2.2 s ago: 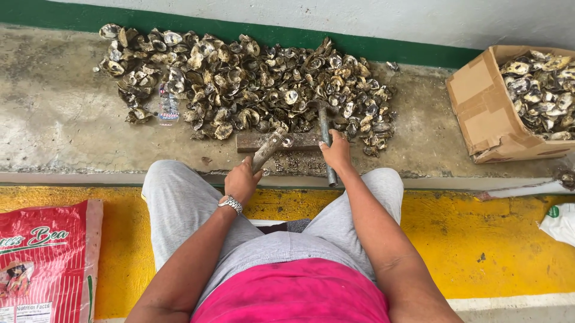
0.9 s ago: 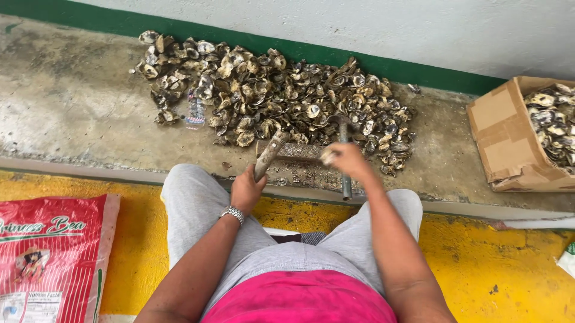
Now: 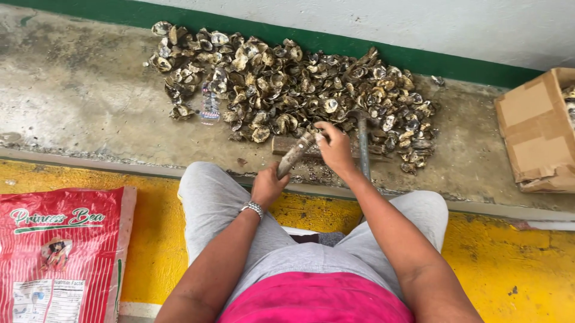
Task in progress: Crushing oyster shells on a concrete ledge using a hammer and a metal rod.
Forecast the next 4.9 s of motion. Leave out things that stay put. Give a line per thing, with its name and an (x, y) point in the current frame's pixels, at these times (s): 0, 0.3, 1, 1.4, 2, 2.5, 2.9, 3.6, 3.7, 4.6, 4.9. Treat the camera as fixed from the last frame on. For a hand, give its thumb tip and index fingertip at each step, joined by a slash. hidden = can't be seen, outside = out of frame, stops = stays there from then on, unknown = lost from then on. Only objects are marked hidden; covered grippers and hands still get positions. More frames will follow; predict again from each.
claw hammer with metal handle: (364, 145) (364, 145) (364, 145) (364, 145) (360, 147) (372, 136) (358, 168) (345, 175) (347, 174) (346, 182) (344, 182)
short grey-brown rod: (295, 154) (292, 159) (291, 160) (274, 144) (297, 150) (305, 142) (305, 143) (307, 144) (309, 142) (311, 145) (307, 147)
small white oyster shell: hidden hidden (234, 89) (312, 119) (320, 144) stops
left hand: (289, 175)/(281, 170) (291, 177)/(282, 170) (291, 176)/(284, 169) (279, 164)/(272, 157) (291, 171)/(282, 161) (293, 162)/(284, 155) (294, 160)/(286, 153) (296, 159)/(287, 154) (295, 156)/(287, 153) (292, 155)/(286, 155) (292, 161)/(287, 158)
right hand: (320, 136)/(316, 122) (272, 120)/(273, 115) (247, 99)/(241, 93) (320, 125)/(318, 114) (355, 154)/(368, 146) (363, 145)/(365, 136) (352, 175)/(354, 166) (344, 181)/(341, 181) (346, 181)/(344, 183) (343, 182)/(342, 186) (344, 186)/(340, 187)

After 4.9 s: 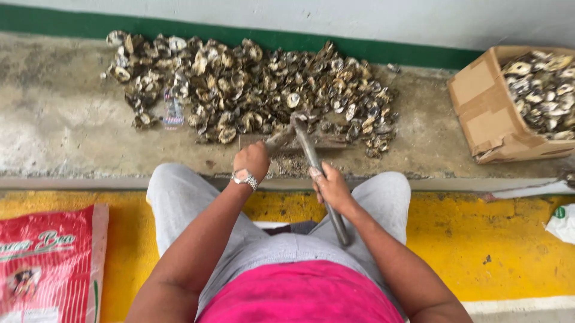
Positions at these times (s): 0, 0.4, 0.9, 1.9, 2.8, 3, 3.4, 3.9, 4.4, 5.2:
claw hammer with metal handle: (316, 170) (327, 148) (328, 138) (328, 138) (328, 138) (328, 138) (328, 138) (328, 138) (328, 138) (320, 123)
short grey-brown rod: (278, 141) (263, 139) (275, 150) (244, 148) (249, 153) (253, 153) (256, 154) (238, 139) (249, 143) (257, 141)
small white oyster shell: (285, 134) (285, 134) (296, 131) (437, 102) hidden hidden hidden hidden hidden hidden
cream and brown oyster shell: hidden hidden hidden hidden (214, 63) (214, 63) (199, 69) (270, 85) (278, 135) (274, 129)
left hand: (264, 155)/(259, 153) (263, 167)/(253, 160) (280, 173)/(275, 166) (254, 166)/(250, 164) (258, 169)/(253, 164) (259, 169)/(256, 165) (260, 165)/(255, 163) (249, 153)/(245, 152) (252, 161)/(247, 158) (252, 163)/(242, 157)
right hand: (314, 173)/(311, 175) (322, 149)/(334, 132) (298, 136)/(307, 124) (433, 99)/(433, 94) (224, 98)/(221, 93) (208, 87)/(204, 80) (206, 85)/(200, 81) (273, 99)/(274, 80) (293, 145)/(283, 138) (314, 131)/(317, 120)

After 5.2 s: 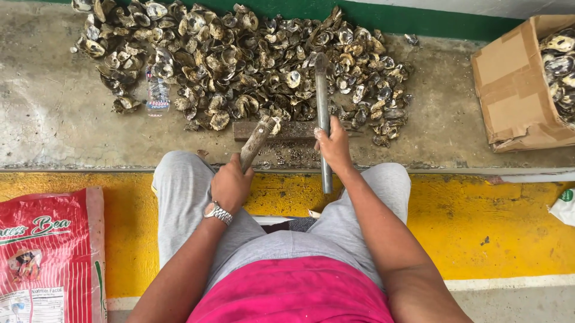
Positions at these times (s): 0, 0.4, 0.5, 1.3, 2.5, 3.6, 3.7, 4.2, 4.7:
claw hammer with metal handle: (323, 118) (311, 161) (312, 165) (326, 136) (325, 129) (325, 129) (325, 129) (328, 133) (313, 153)
short grey-brown rod: (255, 143) (257, 138) (256, 136) (238, 129) (243, 138) (252, 142) (252, 143) (256, 136) (258, 132)
left hand: (250, 167)/(239, 160) (247, 164)/(238, 158) (246, 163)/(238, 154) (245, 154)/(238, 149) (245, 161)/(235, 149) (249, 166)/(240, 161) (249, 166)/(238, 160) (250, 161)/(240, 157) (251, 158)/(241, 151)
right hand: (317, 129)/(321, 116) (304, 162)/(303, 157) (304, 165)/(304, 161) (322, 140)/(333, 119) (284, 136)/(284, 129) (284, 127)/(282, 122) (284, 128)/(281, 124) (322, 139)/(338, 124) (309, 151)/(305, 141)

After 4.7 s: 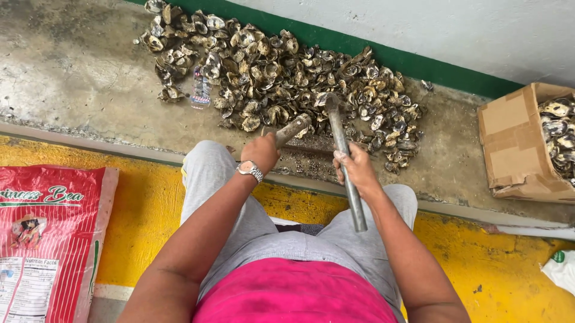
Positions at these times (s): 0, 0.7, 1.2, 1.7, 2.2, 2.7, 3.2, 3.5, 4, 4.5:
claw hammer with metal handle: (343, 154) (328, 161) (331, 154) (326, 161) (347, 147) (352, 144) (351, 148) (352, 137) stops
short grey-brown rod: (290, 130) (292, 128) (293, 133) (291, 132) (289, 134) (289, 138) (289, 138) (289, 141) (267, 127) (274, 134)
cream and brown oyster shell: (302, 131) hidden hidden hidden (307, 125) (306, 125) (308, 125) (310, 128) (315, 150) outside
left hand: (279, 153)/(271, 145) (276, 143)/(269, 141) (273, 143)/(269, 143) (274, 145)/(269, 145) (279, 155)/(270, 149) (274, 157)/(267, 150) (282, 163)/(276, 149) (279, 167)/(275, 154) (274, 150)/(271, 145) (277, 156)/(273, 153)
right hand: (337, 154)/(334, 146) (326, 155)/(316, 153) (331, 156)/(320, 152) (327, 156)/(316, 158) (343, 145)/(344, 136) (347, 138)/(350, 139) (340, 149)/(354, 127) (304, 144)/(305, 123) (320, 153)/(316, 139) (497, 114)/(500, 110)

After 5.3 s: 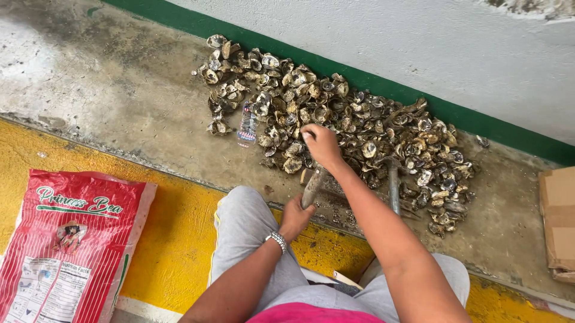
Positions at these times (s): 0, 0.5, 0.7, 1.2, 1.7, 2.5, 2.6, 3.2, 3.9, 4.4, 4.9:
claw hammer with metal handle: (394, 188) (394, 188) (394, 188) (394, 188) (394, 188) (394, 188) (394, 188) (390, 190) (389, 211) (378, 216) (381, 214)
short grey-brown rod: (314, 186) (313, 186) (312, 185) (313, 179) (310, 169) (323, 180) (325, 183) (335, 178) (340, 178) stops
white oyster shell with dark spots: hidden hidden hidden (276, 62) (341, 124) (355, 182) (354, 185) (357, 192) stops
left hand: (312, 208)/(309, 198) (312, 206)/(307, 197) (312, 203)/(306, 194) (312, 196)/(305, 186) (311, 192)/(305, 183) (314, 203)/(308, 191) (315, 203)/(309, 192) (320, 200)/(312, 188) (322, 189)/(314, 187) stops
right hand: (306, 136)/(301, 132) (289, 91)/(287, 74) (293, 85)/(287, 69) (283, 86)/(283, 70) (350, 132)/(351, 124) (351, 181)/(355, 166) (351, 182)/(356, 168) (389, 197)/(404, 187) (387, 217)/(396, 198) (378, 229)/(390, 204) (378, 225)/(394, 202)

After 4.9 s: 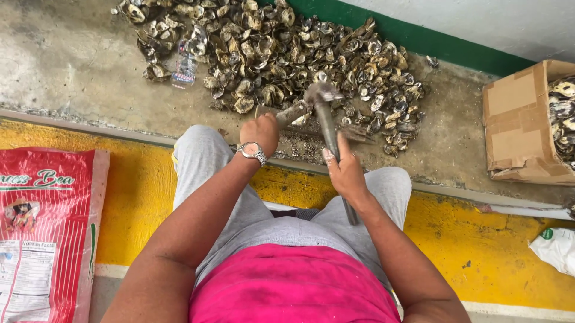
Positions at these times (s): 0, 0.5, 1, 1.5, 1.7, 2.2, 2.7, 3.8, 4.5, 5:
claw hammer with metal handle: (332, 145) (338, 145) (330, 155) (332, 150) (336, 146) (327, 154) (353, 131) stops
short grey-brown rod: (291, 114) (290, 116) (288, 121) (291, 117) (289, 117) (285, 122) (285, 123) (281, 134) (258, 123) (268, 124)
white oyster shell with dark spots: (300, 118) (300, 118) (300, 118) (300, 118) (300, 118) (300, 118) (304, 119) (301, 120) (351, 121) hidden
left hand: (270, 130)/(263, 130) (270, 132)/(264, 129) (269, 135)/(263, 131) (267, 136)/(263, 133) (268, 136)/(262, 134) (266, 134)/(263, 130) (272, 144)/(262, 136) (271, 156)/(261, 149) (263, 144)/(253, 137) (270, 141)/(255, 133)
right hand: (325, 152)/(338, 128) (329, 155)/(342, 134) (324, 155)/(336, 135) (326, 156)/(336, 134) (329, 158)/(339, 136) (322, 155)/(331, 135) (346, 134)/(354, 115) (302, 133)/(305, 112) (356, 126)/(352, 117) (365, 115)/(363, 110)

